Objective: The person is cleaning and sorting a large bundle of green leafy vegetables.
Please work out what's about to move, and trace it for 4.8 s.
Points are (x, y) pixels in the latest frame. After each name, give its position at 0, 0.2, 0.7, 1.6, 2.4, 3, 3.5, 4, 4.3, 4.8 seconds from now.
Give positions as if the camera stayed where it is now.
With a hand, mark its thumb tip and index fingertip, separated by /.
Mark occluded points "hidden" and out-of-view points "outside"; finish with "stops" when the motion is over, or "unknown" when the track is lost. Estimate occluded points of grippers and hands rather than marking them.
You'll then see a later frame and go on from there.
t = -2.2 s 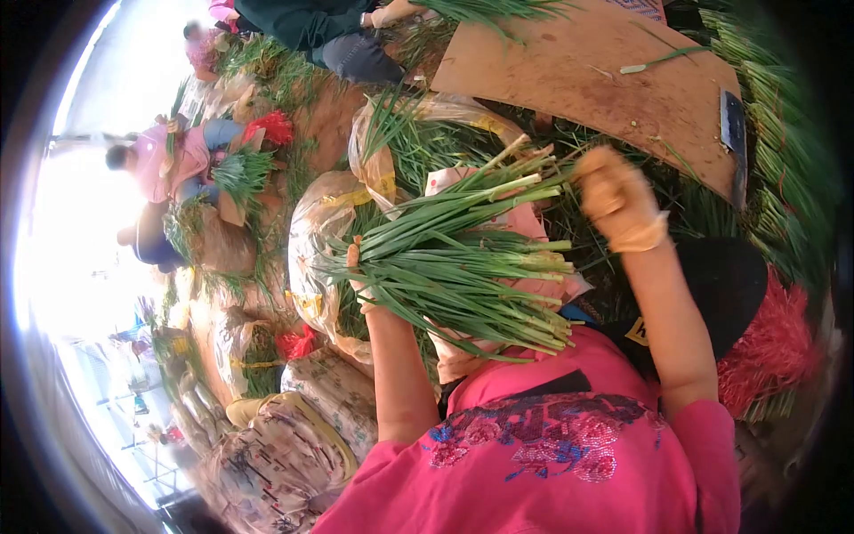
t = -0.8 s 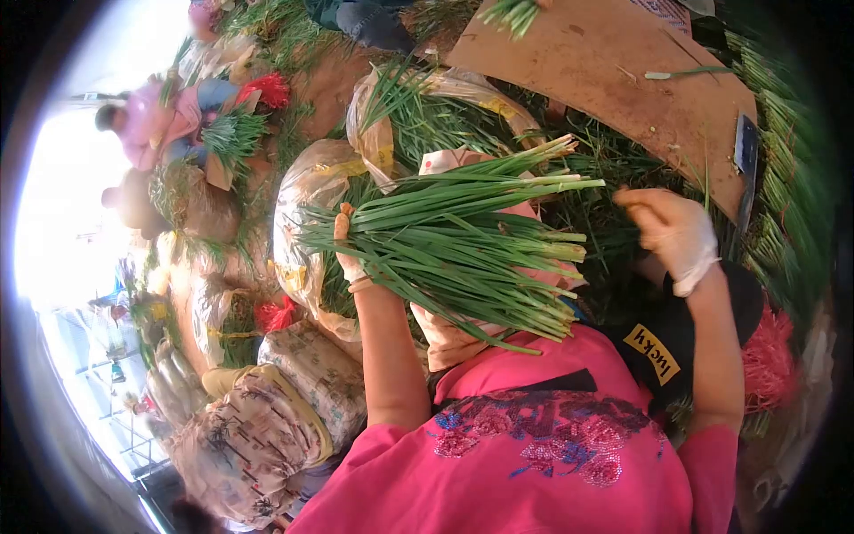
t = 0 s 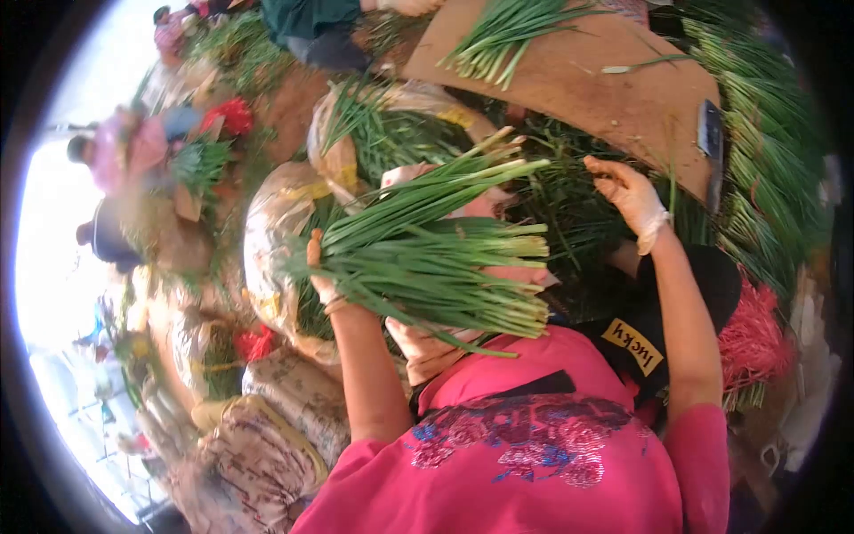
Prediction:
large bunch of green garlic stalks: (420, 251) (421, 251) (419, 258) (419, 250) (417, 247) (420, 249) (407, 253) (398, 262) (399, 263) (404, 257)
black-handled cleaver: (711, 144) (711, 144) (717, 138) (701, 134) (697, 80) (690, 105) (682, 131) (686, 148) stops
single loose green stalk: (647, 64) (647, 64) (647, 64) (647, 64) (647, 64) (607, 151) (615, 149) stops
left hand: (312, 240)/(332, 224) (314, 247)/(334, 229) (312, 248)/(342, 224) (320, 232)/(348, 210) (322, 231)/(348, 214) (317, 231)/(346, 214) (301, 249)/(307, 240) (293, 248)/(298, 236) (295, 250)/(302, 238) (300, 246)/(305, 236)
right hand: (603, 174)/(596, 165) (646, 166)/(647, 152) (707, 162)/(721, 144) (722, 176)/(722, 156) (710, 124)/(713, 112) (678, 179)/(670, 157) (688, 168)/(680, 145) (453, 233)/(444, 236) (535, 121)/(521, 117) (499, 162)/(491, 144)

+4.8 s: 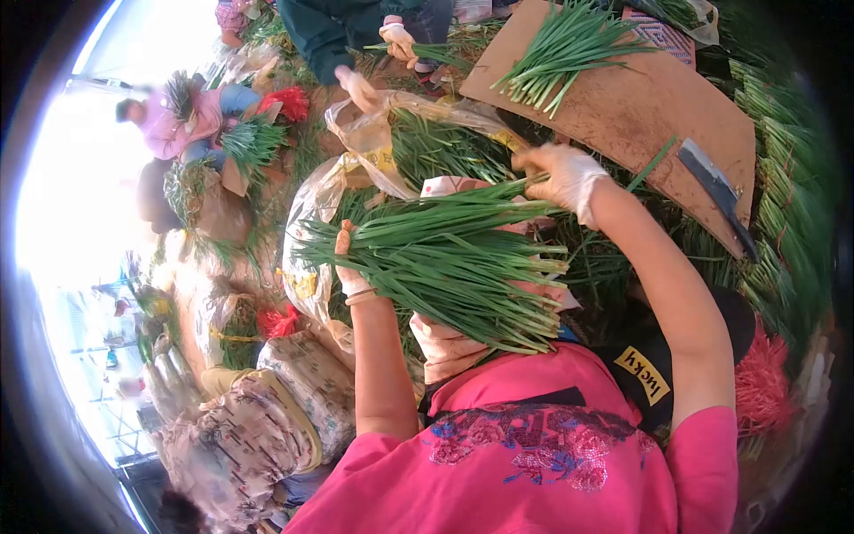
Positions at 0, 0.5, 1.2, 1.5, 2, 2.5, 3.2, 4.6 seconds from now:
left hand: (346, 233)/(351, 224) (350, 238)/(356, 231) (346, 237)/(357, 226) (352, 236)/(359, 228) (352, 241)/(362, 230) (357, 255)/(382, 234) (358, 256)/(378, 236) (355, 248)/(365, 242)
right hand: (539, 183)/(534, 166) (544, 218)/(536, 213) (505, 217)/(494, 214) (525, 219)/(513, 227) (672, 194)/(666, 198) (497, 263)/(490, 242) (556, 304)/(547, 292) (551, 241)/(543, 230)

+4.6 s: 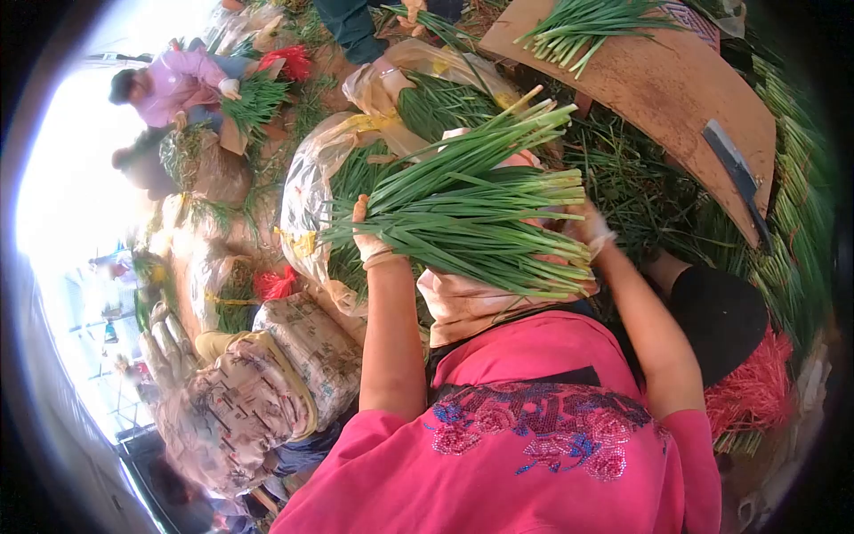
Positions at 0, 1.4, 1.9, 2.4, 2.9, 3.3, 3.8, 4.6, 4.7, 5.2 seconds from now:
large bunch of green garlic stalks: (460, 211) (464, 213) (466, 210) (470, 211) (472, 215) (474, 215) (485, 221) (472, 227) (464, 219) (439, 129)
left hand: (360, 200)/(371, 194) (367, 204)/(390, 187) (385, 197)/(417, 181) (389, 194)/(419, 178) (387, 194)/(421, 178) (393, 187)/(424, 172) (390, 181)/(422, 166) (378, 192)/(407, 176) (373, 186)/(399, 172) (294, 35)/(320, 10)
right hand: (572, 204)/(563, 192) (606, 181)/(606, 160) (580, 146)/(574, 136) (676, 141)/(667, 133) (684, 144)/(670, 132) (580, 162)/(572, 147) (725, 166)/(715, 155) (658, 177)/(650, 169) (617, 193)/(611, 177) (646, 220)/(647, 195)

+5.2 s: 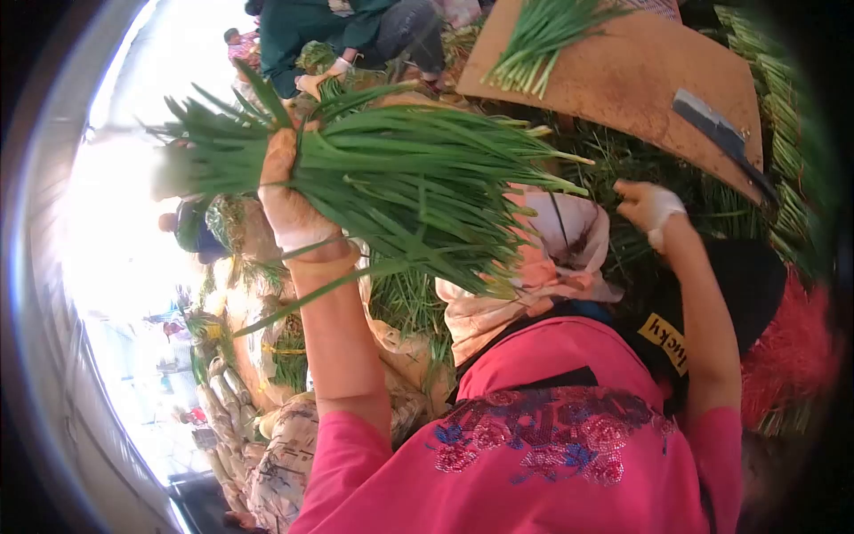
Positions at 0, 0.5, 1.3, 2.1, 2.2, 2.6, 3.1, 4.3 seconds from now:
large bunch of green garlic stalks: (380, 180) (470, 47) (682, 174) (736, 227) (767, 232) (770, 265) (700, 259) (688, 205)
left hand: (280, 145)/(291, 126) outside (773, 101)/(766, 52) (545, 199)/(539, 191) (514, 203)/(510, 198) (535, 290)/(537, 270) (490, 256)/(492, 235) (502, 155)/(506, 164)
right hand: (623, 209)/(622, 186) (477, 151)/(544, 13) (723, 42)/(694, 24) unknown

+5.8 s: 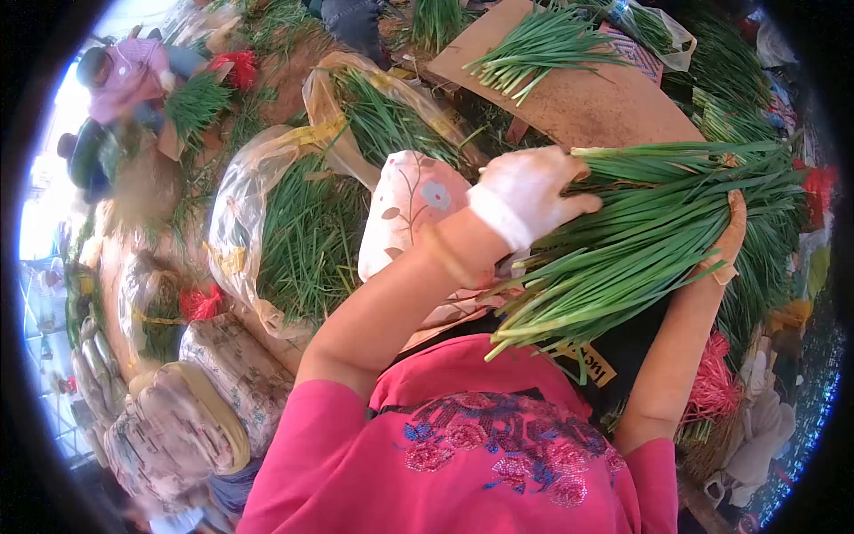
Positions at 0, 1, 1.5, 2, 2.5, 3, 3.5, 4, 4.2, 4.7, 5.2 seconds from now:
large bunch of green garlic stalks: (640, 227) (673, 233) (663, 244) (660, 251) (653, 262) (669, 265) (680, 264) (693, 214) (680, 208) (698, 211) (681, 222)
left hand: (589, 200)/(577, 183) (546, 268)/(538, 248) (542, 252)/(529, 270) (572, 227)/(563, 219) (490, 152)/(494, 156) (503, 187)/(497, 179) (481, 199)/(480, 194) (600, 297)/(644, 279) (604, 293)/(619, 280) (563, 234)/(569, 210) (605, 241)/(619, 239)
right hand: (731, 186)/(715, 165) (762, 215)/(754, 192) (759, 224)/(749, 201) (761, 233)/(755, 207) (756, 241)/(746, 218) (769, 253)/(762, 228) (778, 254)/(767, 228) (769, 225)/(764, 211) (763, 213)/(759, 197) (775, 225)/(768, 212) (758, 231)/(746, 215)

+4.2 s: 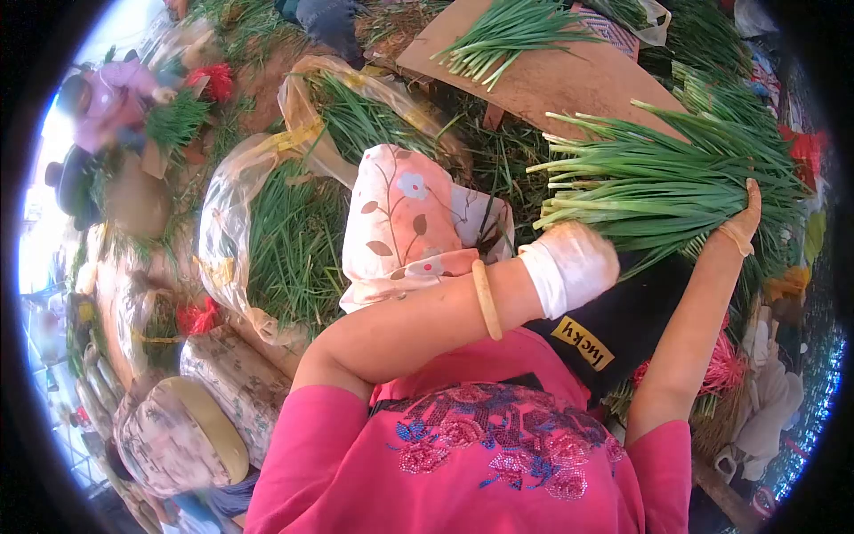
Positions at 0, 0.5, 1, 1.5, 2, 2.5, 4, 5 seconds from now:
large bunch of green garlic stalks: (663, 180) (683, 182) (666, 194) (669, 212) (665, 233) (633, 87) (603, 80) (594, 78)
left hand: (587, 272)/(603, 258) (540, 214)/(544, 190) (579, 217)/(595, 214) (495, 196)/(502, 175) (555, 99)/(547, 59) (600, 49)/(614, 79) (567, 97)/(565, 59) (568, 97)/(575, 63)
right hand: (750, 179)/(745, 164) (764, 191)/(756, 178) (747, 198)/(733, 183) (762, 208)/(751, 190) (765, 190)/(751, 175) (670, 37)/(650, 32) (601, 121)/(596, 118) (598, 108)/(603, 109)

